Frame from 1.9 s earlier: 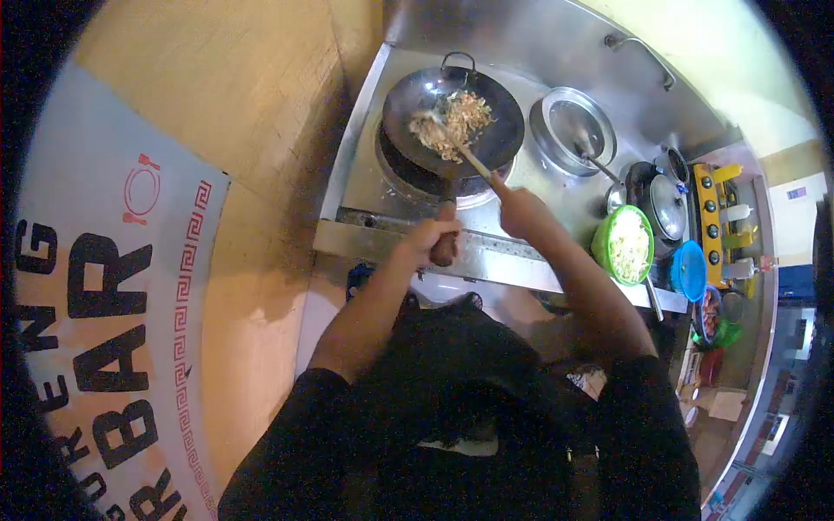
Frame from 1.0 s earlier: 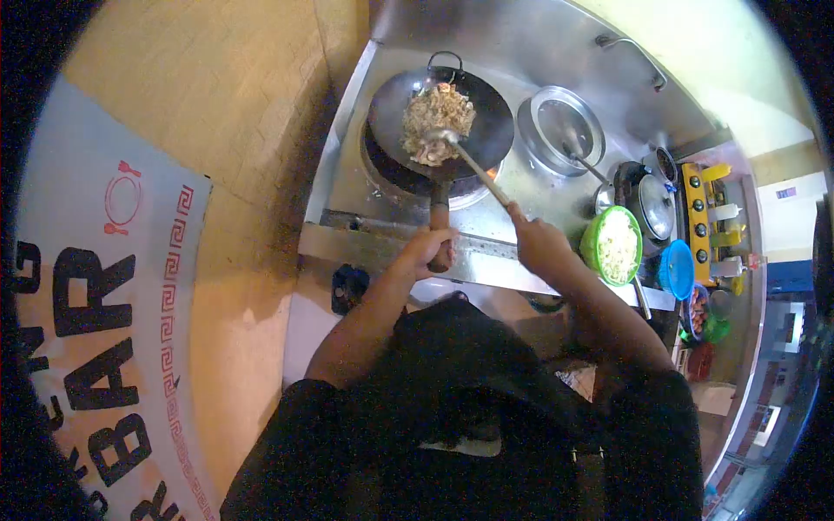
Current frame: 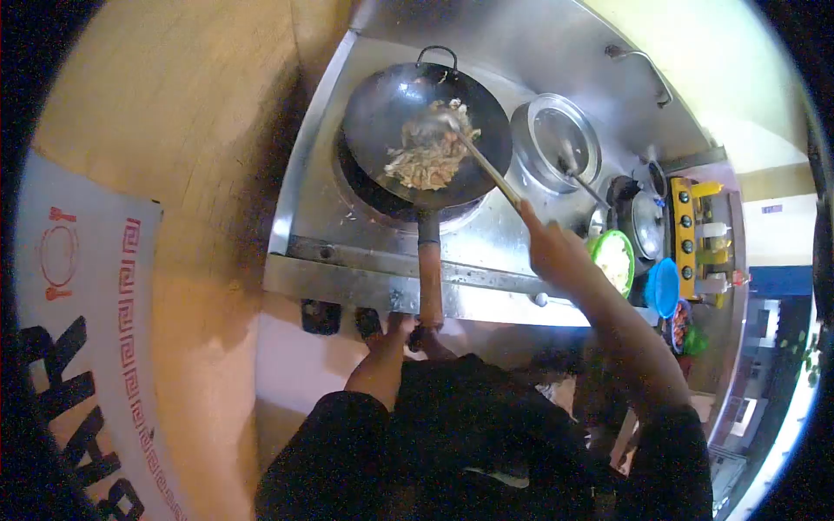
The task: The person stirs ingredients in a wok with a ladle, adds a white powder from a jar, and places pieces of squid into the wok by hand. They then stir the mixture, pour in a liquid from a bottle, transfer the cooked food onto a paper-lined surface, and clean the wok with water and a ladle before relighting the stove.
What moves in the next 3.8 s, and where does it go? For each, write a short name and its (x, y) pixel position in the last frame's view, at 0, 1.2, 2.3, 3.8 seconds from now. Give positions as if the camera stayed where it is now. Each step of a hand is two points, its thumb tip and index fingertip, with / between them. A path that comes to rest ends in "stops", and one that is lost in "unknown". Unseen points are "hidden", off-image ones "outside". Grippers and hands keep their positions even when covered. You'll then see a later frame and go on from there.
black wok with wooden handle: (427, 135) (436, 139) (443, 146) (670, 445)
long steel ladle with wooden grip: (487, 167) (508, 165) (504, 221) (658, 480)
left hand: (422, 314)/(422, 321) (449, 280)/(447, 284) (445, 288)/(437, 293) (619, 478)/(623, 471)
right hand: (540, 242)/(529, 200) (551, 230)/(542, 200) (547, 295)/(538, 257) (625, 509)/(640, 503)

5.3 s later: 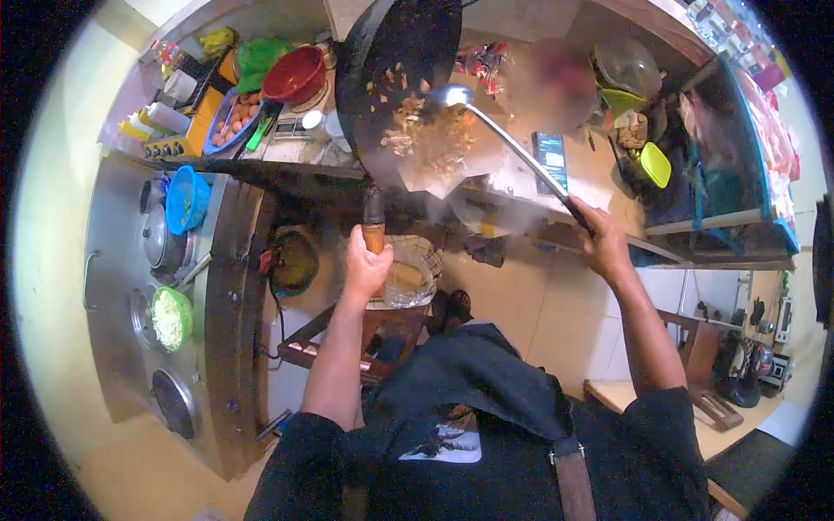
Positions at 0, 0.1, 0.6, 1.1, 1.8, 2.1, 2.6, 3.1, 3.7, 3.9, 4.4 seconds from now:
black wok with wooden handle: (391, 81) (400, 77) (415, 66) (403, 65) (383, 57) (389, 54) (374, 49) (392, 59) (400, 62) (409, 57) (398, 55)
long steel ladle with wooden grip: (517, 150) (520, 140) (495, 150) (518, 178) (513, 167) (492, 144) (500, 118) (474, 103) (535, 154) (515, 147) (525, 151)
left hand: (389, 249)/(377, 231) (392, 242)/(380, 227) (396, 238)/(381, 223) (393, 232)/(380, 220) (384, 230)/(372, 220) (390, 235)/(380, 222) (385, 242)/(373, 227) (381, 247)/(369, 234) (382, 251)/(369, 240) (388, 250)/(377, 236) (381, 240)/(369, 224)
right hand: (584, 235)/(572, 198) (582, 226)/(574, 190) (566, 241)/(558, 206) (564, 259)/(559, 224) (574, 248)/(562, 216) (555, 224)/(540, 189) (559, 207)/(548, 172) (556, 207)/(545, 170) (599, 236)/(584, 201) (589, 222)/(572, 191) (593, 226)/(576, 194)

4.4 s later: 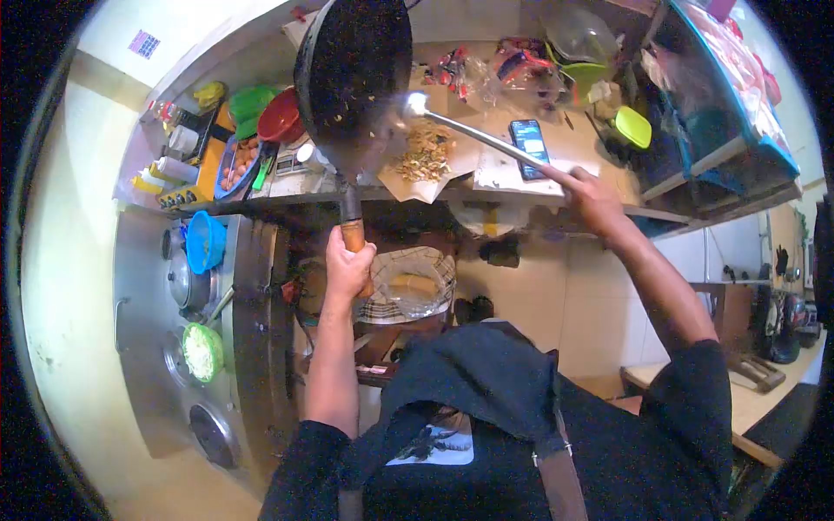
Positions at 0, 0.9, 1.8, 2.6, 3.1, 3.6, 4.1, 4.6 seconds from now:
black wok with wooden handle: (354, 81) (347, 86) (350, 76) (356, 77) (370, 75) (369, 80) (382, 75) (367, 73)
long steel ladle with wooden grip: (487, 139) (481, 129) (442, 83) (473, 108) (499, 153) (494, 146) (480, 139) (485, 152)
left hand: (371, 244)/(359, 233) (372, 250)/(359, 239) (374, 246)/(359, 233) (378, 250)/(366, 238) (377, 245)/(366, 232) (378, 255)/(367, 243) (393, 248)/(381, 235) (381, 247)/(366, 234)
right hand: (571, 196)/(544, 168) (559, 179)/(532, 153) (510, 164)/(499, 130) (543, 182)/(527, 150) (566, 214)/(548, 182) (572, 212)/(550, 180) (555, 205)/(539, 176) (558, 216)/(540, 188)

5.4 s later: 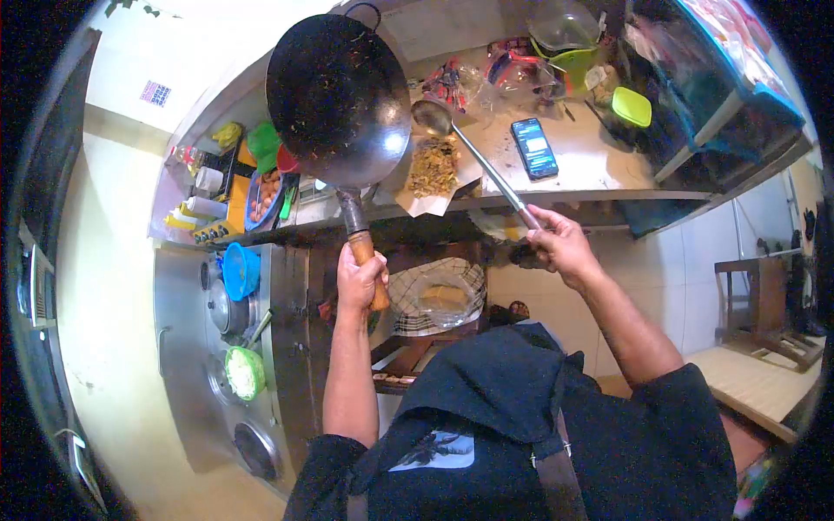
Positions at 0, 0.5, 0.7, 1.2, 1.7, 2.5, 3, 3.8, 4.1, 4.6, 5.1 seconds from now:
black wok with wooden handle: (339, 102) (344, 99) (342, 100) (339, 111) (348, 109) (357, 103) (244, 210) (226, 483) (243, 458) (250, 447) (251, 447)
long steel ladle with wooden grip: (487, 168) (495, 195) (500, 177) (393, 137) (408, 98) (464, 153) (434, 235) (248, 442) (240, 438) (228, 460) (235, 486)
left hand: (382, 257)/(370, 247) (381, 251)/(370, 242) (378, 252)/(368, 242) (370, 264)/(360, 250) (378, 259)/(367, 245) (385, 260)/(370, 250) (296, 388)/(291, 370) (255, 506)/(254, 503) (258, 480)/(258, 479) (256, 467)/(259, 467) (245, 495)/(249, 495)
right hand: (530, 236)/(529, 209) (546, 265)/(541, 238) (559, 253)/(555, 223) (495, 201)/(469, 165) (500, 161)/(479, 131) (557, 195)/(528, 175) (520, 321)/(517, 287) (270, 460)/(280, 447) (251, 442)/(258, 435) (241, 464)/(245, 460) (214, 454)/(216, 448)

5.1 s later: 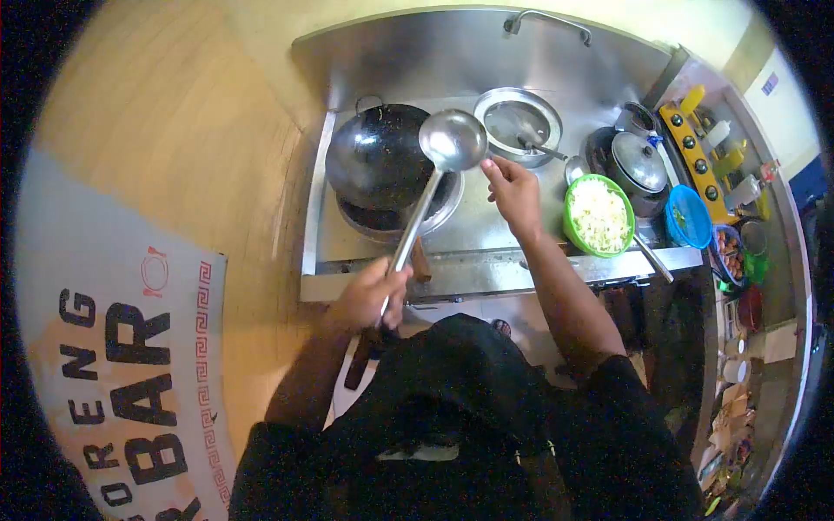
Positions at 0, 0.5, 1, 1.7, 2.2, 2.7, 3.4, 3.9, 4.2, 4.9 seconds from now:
long steel ladle with wooden grip: (412, 232) (420, 242) (421, 274) (309, 334) (371, 197) (544, 135) (525, 149) (522, 119) (477, 115) (527, 134)
left hand: (404, 271)/(404, 278) (403, 302)/(408, 299) (395, 336)/(401, 308) (338, 386)/(322, 365) (388, 245)/(373, 222) (535, 173)/(496, 142) (417, 257)/(406, 248) (395, 160)/(388, 160) (411, 138)/(413, 142) (400, 148)/(401, 149)
right hand: (487, 163)/(488, 162) (492, 172)/(493, 174) (484, 190)/(482, 186) (424, 403)/(383, 408) (463, 251)/(450, 228) (561, 177)/(561, 167) (538, 163)/(540, 168) (554, 137)/(555, 144) (524, 138)/(520, 143) (549, 166)/(558, 147)

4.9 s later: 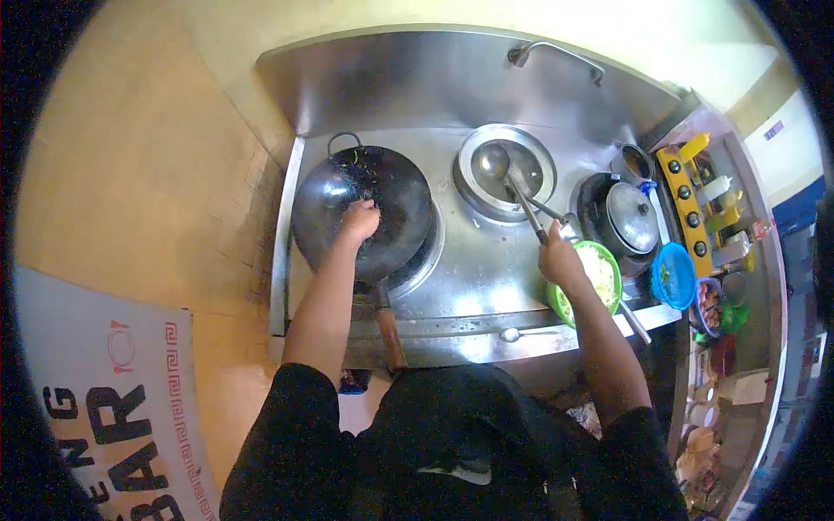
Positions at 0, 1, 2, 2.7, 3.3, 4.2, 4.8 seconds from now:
long steel ladle with wooden grip: (524, 204) (387, 257) (329, 247) (291, 270) (269, 286) (221, 259) (207, 265)
wok scrubbing brush: hidden hidden (503, 166) (390, 229) (368, 207) (353, 238) (354, 229)
left hand: (376, 206)/(376, 204) (400, 287)/(401, 286) (290, 265)/(304, 277) (287, 253)/(299, 274) (264, 298)/(264, 294) (208, 263)/(220, 264) (192, 269)/(206, 270)
right hand: (544, 246)/(557, 222) (485, 205)/(491, 202) (509, 174)/(513, 165) (402, 227)/(388, 223) (380, 203)/(371, 186) (375, 257)/(371, 248) (344, 241)/(333, 224)

